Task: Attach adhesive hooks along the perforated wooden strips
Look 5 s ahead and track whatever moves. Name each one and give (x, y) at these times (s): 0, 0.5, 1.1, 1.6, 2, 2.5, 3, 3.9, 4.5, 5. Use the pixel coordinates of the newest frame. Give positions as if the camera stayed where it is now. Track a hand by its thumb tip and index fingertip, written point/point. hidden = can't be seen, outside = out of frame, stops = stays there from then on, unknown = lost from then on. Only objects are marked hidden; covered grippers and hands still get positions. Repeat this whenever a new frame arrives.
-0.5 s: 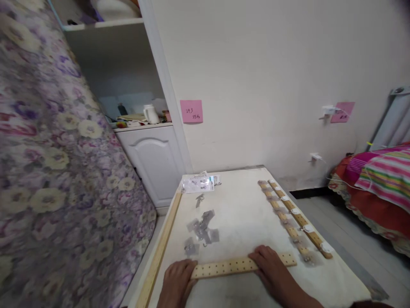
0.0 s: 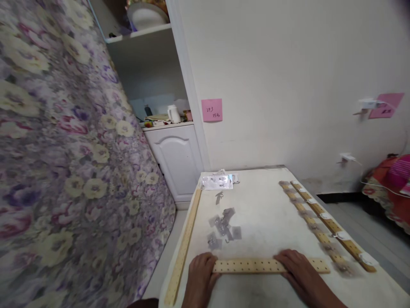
clear square adhesive hook: hidden hidden hidden hidden (216, 240) (215, 234) (207, 257) (209, 262) (204, 272) (205, 274)
left hand: (219, 274)/(219, 260) (213, 273)/(211, 257) (195, 266)/(199, 259) (194, 266)/(198, 263) (195, 266)/(199, 263) (195, 267)/(199, 263) (196, 264)/(201, 260) (199, 266)/(202, 265) (201, 265)/(204, 265) (199, 277)/(205, 286)
right hand: (284, 273)/(275, 259) (277, 262)/(271, 250) (221, 244)/(215, 239) (217, 244)/(212, 235) (216, 242)/(215, 243) (218, 236)/(219, 236) (209, 254)/(213, 253) (214, 253)/(213, 254) (207, 273)/(208, 272) (206, 256)/(208, 255)

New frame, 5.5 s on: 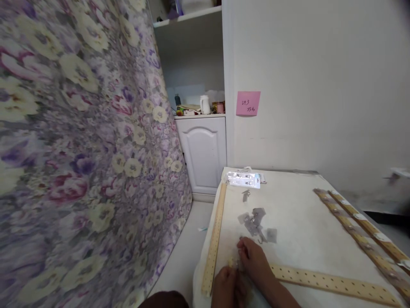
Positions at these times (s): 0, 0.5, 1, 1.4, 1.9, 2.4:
right hand: (244, 251)/(240, 251) (245, 251)/(240, 251) (245, 250)/(241, 252) (245, 252)/(242, 253) (240, 257)/(241, 252) (240, 259)/(240, 251)

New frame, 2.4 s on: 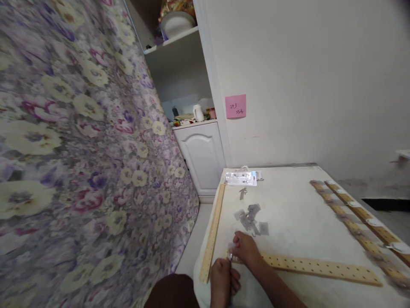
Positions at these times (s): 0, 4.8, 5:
clear square adhesive hook: hidden (237, 228) (244, 245)
right hand: (234, 252)/(234, 246) (241, 228)/(240, 232) (246, 237)/(247, 242)

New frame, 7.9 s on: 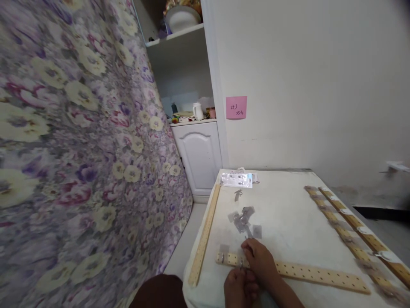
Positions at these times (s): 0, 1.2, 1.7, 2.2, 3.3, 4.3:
right hand: (249, 250)/(243, 250) (248, 254)/(244, 251) (247, 256)/(244, 252) (246, 257)/(243, 252) (248, 257)/(244, 251) (257, 246)/(254, 243)

